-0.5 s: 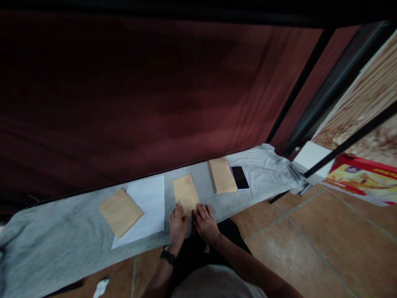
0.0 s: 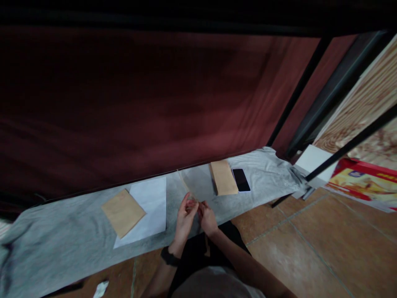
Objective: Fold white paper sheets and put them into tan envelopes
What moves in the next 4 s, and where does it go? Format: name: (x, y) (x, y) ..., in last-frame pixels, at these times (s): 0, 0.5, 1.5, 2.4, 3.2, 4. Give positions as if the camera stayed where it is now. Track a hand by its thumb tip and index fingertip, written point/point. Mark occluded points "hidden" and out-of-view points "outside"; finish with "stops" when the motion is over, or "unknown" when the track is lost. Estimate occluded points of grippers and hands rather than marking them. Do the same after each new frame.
tan envelope: (189, 189) (193, 196) (193, 199) hidden (223, 178) (223, 178)
white paper sheet: (145, 209) (145, 209) (145, 209) (145, 209) (140, 211) (179, 208)
left hand: (195, 205)/(190, 194) (198, 213)/(200, 204) (199, 199)/(198, 192) (198, 208)/(194, 200) (168, 225)/(161, 216) (203, 224)/(203, 216)
right hand: (198, 208)/(193, 206) (203, 215)/(200, 215) (200, 225)/(200, 211) unknown

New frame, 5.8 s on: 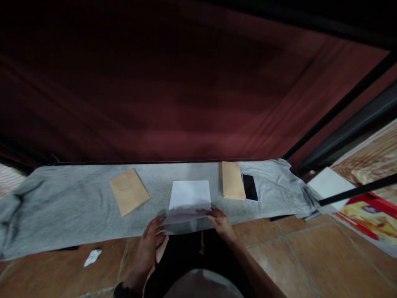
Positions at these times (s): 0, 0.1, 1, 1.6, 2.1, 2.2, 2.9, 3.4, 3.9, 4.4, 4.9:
white paper sheet: (189, 204) (190, 199) (190, 194) (190, 196) (189, 196) (190, 196) (190, 197) (190, 198) (189, 198) (197, 186) (194, 201)
right hand: (210, 219)/(204, 214) (209, 208)/(206, 205) (210, 199)/(210, 190) (193, 194)/(192, 186) (202, 195)/(206, 185) (203, 195)/(207, 185) (202, 201)/(206, 190) (202, 201)/(206, 191) (202, 202)/(206, 191) (204, 193)/(199, 188) (203, 210)/(198, 213)

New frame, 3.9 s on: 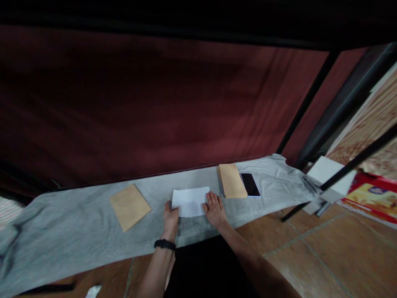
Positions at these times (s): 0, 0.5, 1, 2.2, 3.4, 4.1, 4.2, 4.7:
white paper sheet: (190, 202) (196, 185) (196, 205) stops
left hand: (179, 208)/(174, 201) (180, 198)/(176, 192) (180, 211)/(176, 198) (183, 209)/(177, 200) (201, 203)/(199, 194) (194, 207)/(189, 198) stops
right hand: (205, 205)/(207, 195) (203, 191)/(198, 188) (206, 212)/(202, 216) (207, 204)/(209, 194) (201, 206)/(197, 196) (206, 205)/(207, 195) (208, 206)/(210, 196) (199, 223)/(197, 210)

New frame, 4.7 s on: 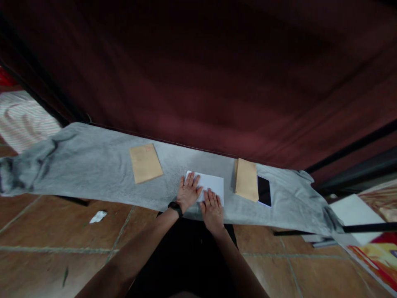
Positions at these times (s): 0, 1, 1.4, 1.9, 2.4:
left hand: (201, 188)/(199, 177) (205, 207)/(211, 195) (196, 206)/(199, 193) (196, 198)/(199, 184) (201, 190)/(204, 179)
right hand: (203, 204)/(205, 192) (207, 200)/(206, 189) (210, 204)/(214, 193) (214, 196)/(215, 186) (206, 186)/(208, 179)

